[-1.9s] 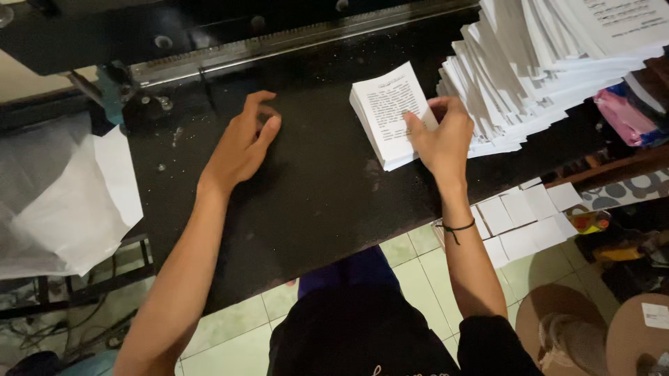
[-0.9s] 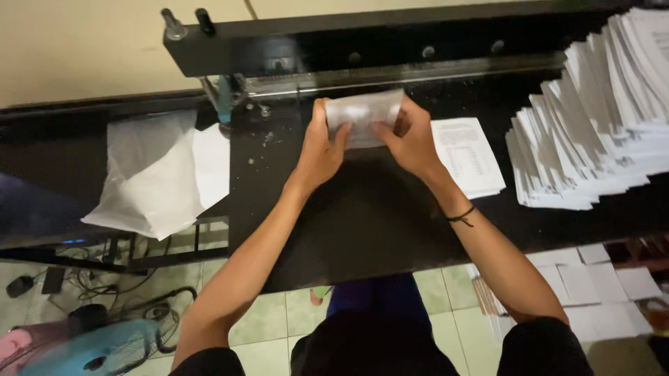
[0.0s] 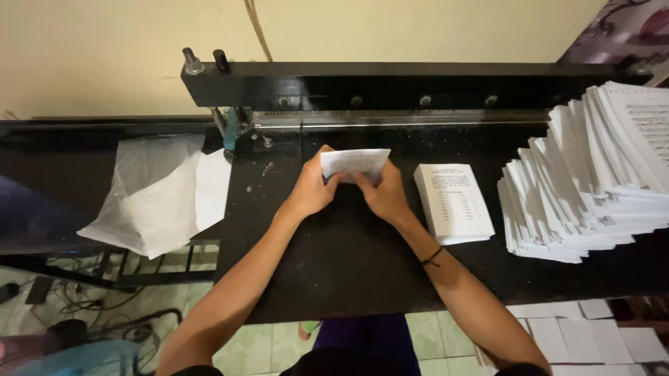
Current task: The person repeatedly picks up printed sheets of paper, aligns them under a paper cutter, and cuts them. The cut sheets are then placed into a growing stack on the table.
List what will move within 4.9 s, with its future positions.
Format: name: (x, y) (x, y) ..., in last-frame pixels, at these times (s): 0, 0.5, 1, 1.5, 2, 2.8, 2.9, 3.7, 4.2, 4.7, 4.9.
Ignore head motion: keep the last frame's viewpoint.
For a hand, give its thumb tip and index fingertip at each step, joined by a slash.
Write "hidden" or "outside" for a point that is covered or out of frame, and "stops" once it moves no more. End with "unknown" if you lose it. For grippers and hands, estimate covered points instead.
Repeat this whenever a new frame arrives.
small bundle of printed sheets: (354, 166) (341, 152) (326, 144) (324, 143) (325, 145) (325, 146) (324, 145) (324, 144) (330, 142) (327, 145) (330, 150)
left hand: (344, 175)/(339, 160) (331, 177)/(312, 151) (319, 169)/(318, 163) (320, 171)/(319, 166) (319, 172)/(319, 165) (318, 174)/(317, 167) (319, 172)/(320, 165) (317, 171)/(320, 161) (320, 167)/(318, 155) (322, 172)/(316, 155) (317, 155)/(290, 122)
right hand: (354, 176)/(359, 160) (356, 173)/(368, 152) (338, 152)/(352, 138) (336, 154)/(348, 139) (338, 158)/(349, 140) (340, 165)/(346, 139) (340, 163)/(346, 136) (339, 162)/(347, 135) (343, 164)/(345, 143) (344, 162)/(343, 155) (342, 174)/(336, 148)

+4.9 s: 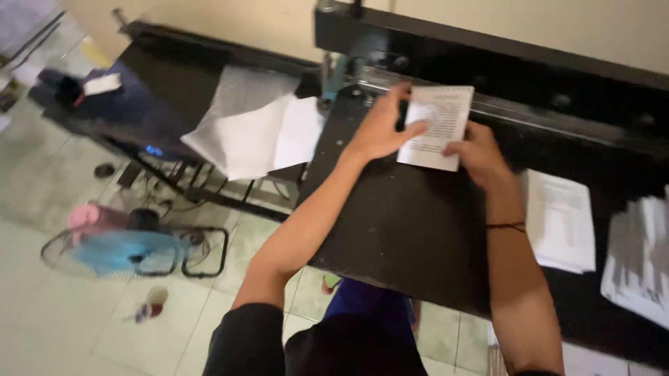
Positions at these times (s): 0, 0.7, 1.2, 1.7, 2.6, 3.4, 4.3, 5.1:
small bundle of printed sheets: (436, 126) (426, 116) (438, 115) (555, 136) outside outside hidden hidden
small bundle of printed sheets: (560, 217) (560, 217) (560, 217) (560, 217) (557, 217) (561, 180) (456, 134) (452, 132)
left hand: (427, 127)/(409, 85) (416, 110)/(423, 93) (414, 105)/(414, 91) (453, 132)/(448, 114) (449, 142)/(450, 127) (472, 163)/(477, 134) (442, 144)/(442, 123) (438, 144)/(450, 120)
right hand: (439, 155)/(441, 126) (426, 123)/(432, 104) (440, 125)/(451, 108) outside (576, 216)/(594, 217) (587, 184)/(603, 185) (451, 147)/(459, 136) (450, 152)/(458, 137)

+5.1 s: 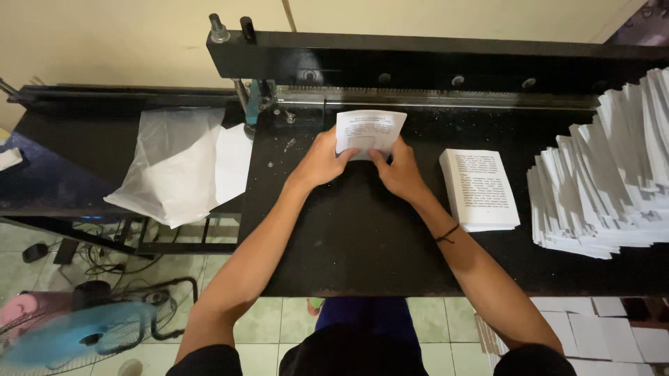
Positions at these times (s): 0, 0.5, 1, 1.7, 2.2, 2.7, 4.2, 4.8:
small bundle of printed sheets: (368, 135) (357, 132) (348, 124) (349, 122) (349, 124) stops
left hand: (357, 149)/(361, 125) (352, 152)/(329, 124) (344, 154)/(340, 139) (342, 151)/(343, 145) (341, 152)/(340, 147) (337, 152)/(338, 147) (342, 149)/(338, 134) (336, 133)/(334, 124)
right hand: (372, 153)/(376, 137) (371, 153)/(384, 131) (362, 135)/(375, 122) (362, 133)/(374, 119) (362, 133)/(374, 119) (361, 132)/(373, 119) (363, 129)/(375, 117) (358, 133)/(369, 125)

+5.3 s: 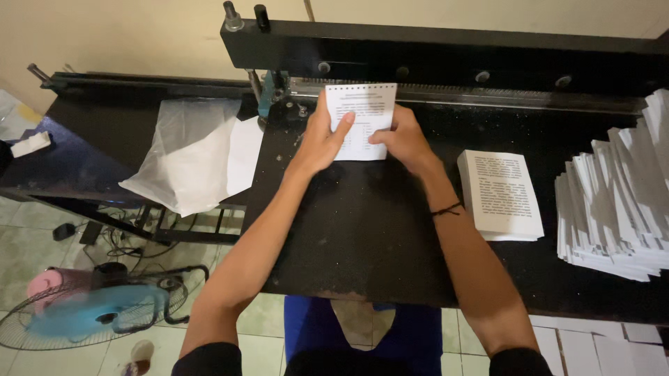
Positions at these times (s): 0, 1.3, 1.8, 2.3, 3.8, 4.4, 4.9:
small bundle of printed sheets: (360, 121) hidden outside outside hidden hidden hidden
small bundle of printed sheets: (503, 192) (503, 192) (503, 192) (498, 193) (373, 119) (362, 116) (361, 115)
left hand: (353, 115)/(344, 94) (379, 138)/(383, 113) (382, 143)/(386, 125) (383, 142)/(385, 123) (354, 130)/(336, 100) (354, 145)/(353, 136) (351, 145)/(351, 138)

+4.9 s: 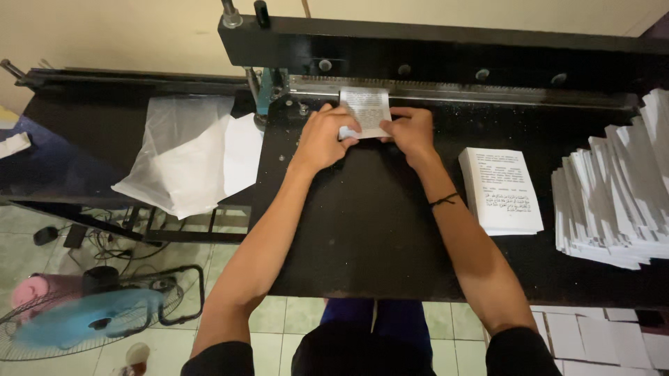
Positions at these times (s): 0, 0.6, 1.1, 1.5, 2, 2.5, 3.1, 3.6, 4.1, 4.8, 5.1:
small bundle of printed sheets: (365, 113) (364, 113) (365, 112) (364, 113) (364, 112) (364, 113) (367, 123) (365, 123) (499, 127) outside outside
left hand: (355, 144)/(356, 136) (354, 144)/(355, 135) (356, 144)/(355, 137) (354, 145)/(353, 132) (353, 145)/(353, 134) (354, 144)/(354, 132) (360, 122)/(328, 81) (350, 112)/(353, 98) (386, 135)/(385, 118) (382, 145)/(386, 131) (385, 145)/(386, 131)
right hand: (380, 123)/(390, 112) (381, 123)/(391, 110) (381, 124)/(389, 111) (380, 123)/(391, 109) (379, 124)/(391, 110) (380, 124)/(391, 109) (372, 143)/(374, 118) (383, 141)/(380, 94) unknown

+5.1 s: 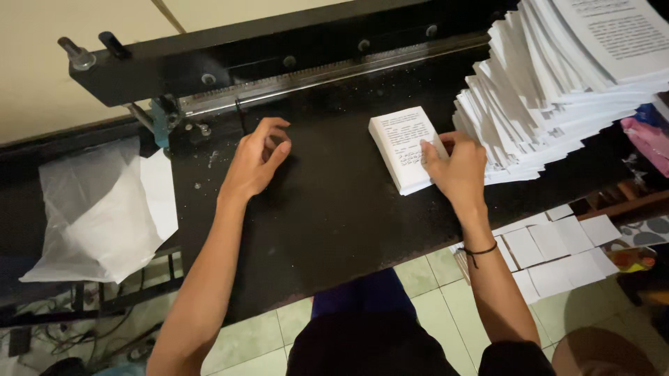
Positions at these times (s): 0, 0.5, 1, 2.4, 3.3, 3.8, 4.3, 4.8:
small bundle of printed sheets: (411, 147) (388, 131) (301, 125) (270, 116) stops
left hand: (289, 142)/(288, 127) (304, 149)/(298, 126) (291, 141)/(280, 125) (270, 146)/(267, 139) (260, 148)/(259, 142) (261, 148)/(258, 140) stops
right hand: (427, 148)/(440, 141) (410, 134)/(421, 129) (311, 136)/(315, 122) (283, 120)/(292, 102) (287, 130)/(292, 104) stops

